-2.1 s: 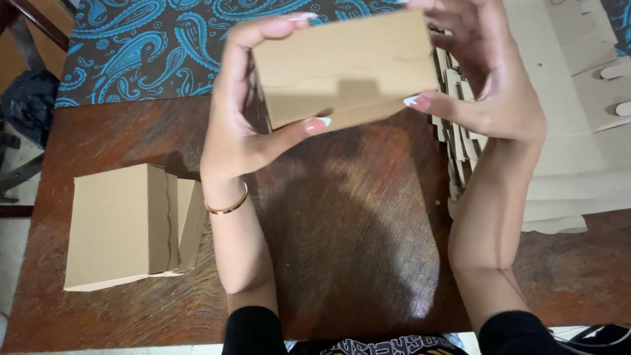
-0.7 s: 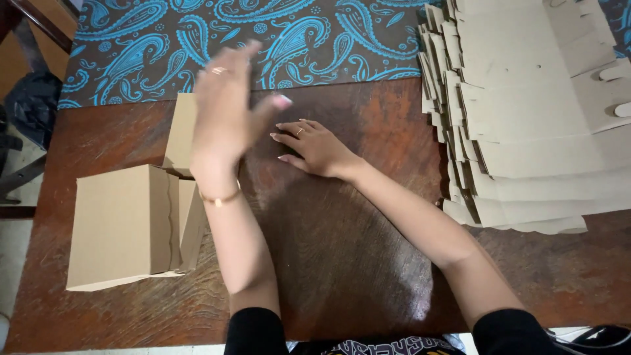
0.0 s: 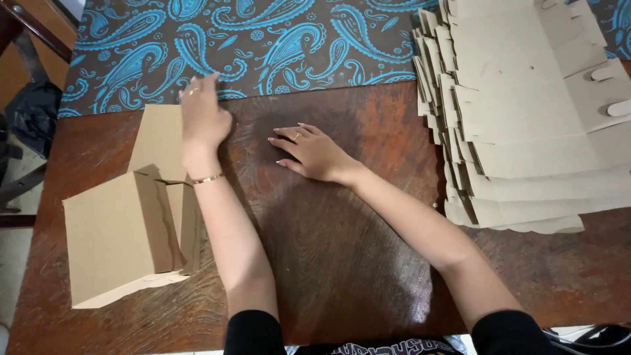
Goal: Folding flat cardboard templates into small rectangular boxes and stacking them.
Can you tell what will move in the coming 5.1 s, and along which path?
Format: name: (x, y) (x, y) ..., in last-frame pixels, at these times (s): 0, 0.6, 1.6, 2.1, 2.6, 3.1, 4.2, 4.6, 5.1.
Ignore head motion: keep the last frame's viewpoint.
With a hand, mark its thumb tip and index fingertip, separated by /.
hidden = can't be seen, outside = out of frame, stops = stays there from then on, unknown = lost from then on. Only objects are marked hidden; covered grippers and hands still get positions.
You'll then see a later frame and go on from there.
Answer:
left hand: (215, 113)/(218, 76) (331, 192)/(348, 163) (350, 253)/(364, 237) (351, 253)/(360, 219) (337, 224)/(337, 225) (330, 225)/(336, 223) (349, 248)/(354, 206) stops
right hand: (279, 161)/(274, 141) (325, 239)/(330, 215) (385, 251)/(385, 243) (447, 179)/(465, 129) (394, 224)/(398, 224) (366, 234)/(368, 228) (482, 175)/(501, 167) (509, 164)/(510, 160) (522, 159)/(530, 161)

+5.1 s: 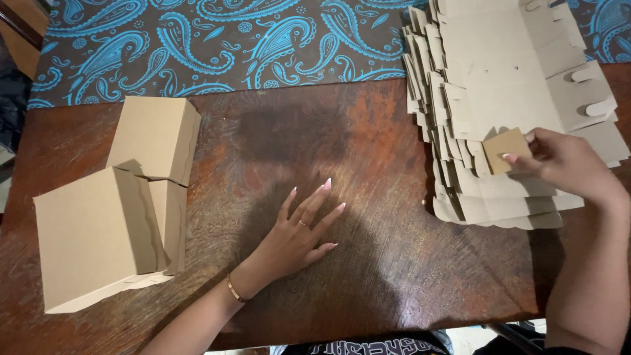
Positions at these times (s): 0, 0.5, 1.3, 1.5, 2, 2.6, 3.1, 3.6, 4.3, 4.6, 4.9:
scalloped cardboard box template: (521, 82) (516, 69) (505, 70) (507, 74) (508, 69) (513, 70) (516, 79) (509, 80) (514, 88) stops
left hand: (337, 247)/(345, 206) (336, 246)/(344, 208) (424, 185)/(444, 143) (463, 173)/(499, 121) (488, 191)/(513, 148) (476, 165)/(499, 147) (475, 185)/(478, 172) (489, 220)/(481, 178) (478, 224)/(441, 221) (479, 227)/(439, 218) (485, 224)/(470, 189)
right hand: (506, 158)/(514, 160) (558, 108)/(564, 143) (491, 117)/(512, 147) (523, 116)/(525, 150) (585, 82)/(579, 102) (563, 77)/(562, 83) (502, 106)/(500, 122) (471, 120)/(471, 140) (439, 154)/(467, 136) (458, 135)/(461, 138) (484, 126)/(491, 132)

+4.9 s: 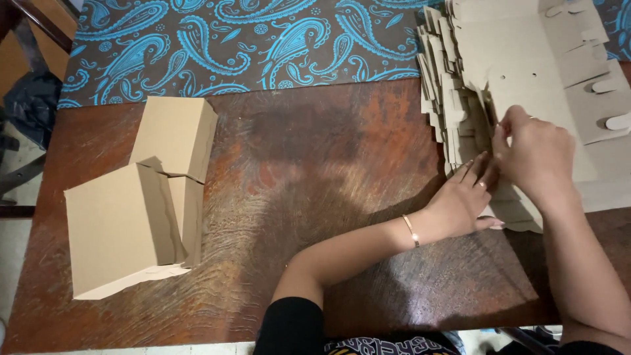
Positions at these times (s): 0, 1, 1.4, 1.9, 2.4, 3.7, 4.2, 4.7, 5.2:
left hand: (501, 227)/(486, 191) (458, 148)/(487, 114) (462, 143)/(486, 114) (467, 141)/(473, 122) (467, 140)/(478, 142) (466, 136)/(486, 134) (461, 131)/(478, 131) (470, 143)/(466, 127) (466, 151)/(455, 134)
right hand: (502, 126)/(509, 132) (495, 123)/(502, 126) (498, 119)/(507, 123) (490, 122)/(496, 127) (490, 123)/(499, 128) (507, 125)/(511, 134) (492, 141)/(501, 148) (483, 141)/(494, 151) (478, 146)/(485, 142)

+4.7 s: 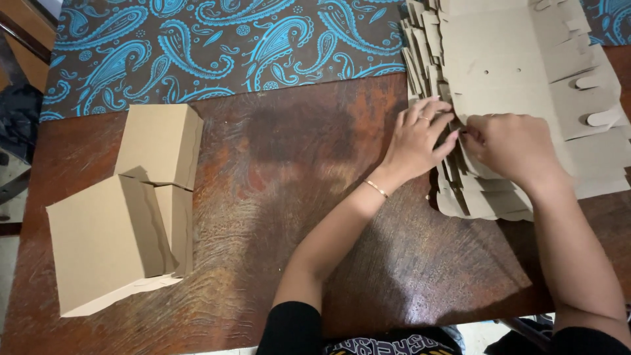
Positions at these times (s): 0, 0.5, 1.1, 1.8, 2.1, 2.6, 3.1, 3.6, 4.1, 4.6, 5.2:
scalloped cardboard box template: (515, 82) (514, 83) (510, 84) (511, 83) (517, 82) (550, 61) (573, 56) (416, 131) (357, 134) (343, 136) (342, 131)
left hand: (455, 136)/(451, 120) (452, 144)/(441, 128) (456, 139)/(443, 122) (455, 138)/(446, 127) (458, 140)/(450, 125) (450, 130)/(455, 106) (446, 113)/(448, 91) (347, 121)/(333, 87) (341, 248)/(326, 186) (268, 214)/(301, 194) (316, 223)/(314, 210)
right hand: (468, 133)/(480, 143) (463, 139)/(471, 134) (460, 135)/(462, 133) (469, 131)/(475, 132) (487, 117)/(491, 122) (586, 62)/(589, 72) (602, 97)/(591, 86) (394, 224)/(367, 176) (433, 185)/(424, 137) (392, 219)/(394, 193) (397, 208)/(400, 201)

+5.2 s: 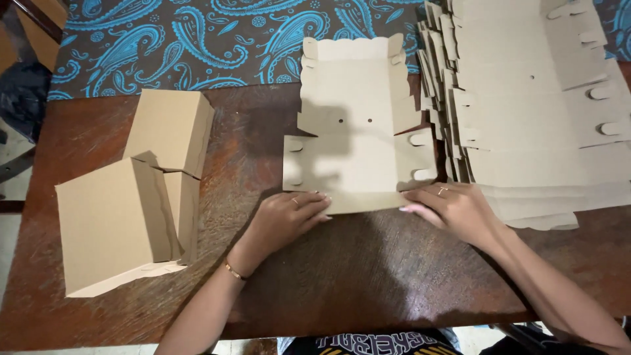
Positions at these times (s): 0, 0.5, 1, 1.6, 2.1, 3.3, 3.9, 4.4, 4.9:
scalloped cardboard box template: (357, 128) (358, 142) (358, 142) (359, 151) (356, 154) (352, 166) (350, 167) (359, 171) (362, 176)
left hand: (326, 218)/(325, 205) (318, 202)/(320, 189) (324, 219)/(324, 185) (303, 214)/(312, 193) (308, 187)/(306, 181) (319, 223)/(309, 167) (295, 196)/(288, 166) (299, 186)/(288, 177) (295, 188)/(286, 176)
right hand: (408, 208)/(410, 201) (403, 193)/(406, 184) (402, 222)/(407, 185) (411, 206)/(416, 193) (419, 196)/(413, 189) (393, 225)/(398, 168) (422, 198)/(410, 185) (430, 179)/(442, 162) (432, 174)/(459, 137)

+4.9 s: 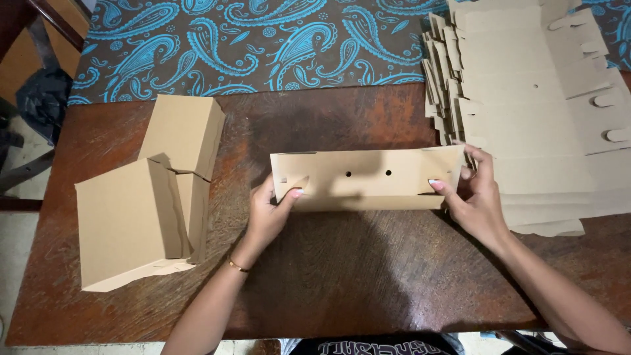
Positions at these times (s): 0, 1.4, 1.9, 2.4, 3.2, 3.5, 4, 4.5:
scalloped cardboard box template: (367, 178) (362, 195) (375, 242) (374, 237) (360, 133) (360, 122) (391, 133) (400, 133)
left hand: (301, 190)/(293, 178) (338, 243)/(338, 209) (320, 198)/(313, 167) (321, 199)/(309, 158) (303, 40)/(309, 10) (317, 51)/(275, 7) (363, 100)/(301, 22) (372, 85)/(376, 72)
right hand: (435, 178)/(461, 142) (415, 218)/(410, 204) (414, 198)/(418, 206) (416, 205)/(433, 156) (432, 60)/(442, 4) (451, 75)/(437, 7) (484, 42)/(471, 73) (515, 48)/(487, 72)

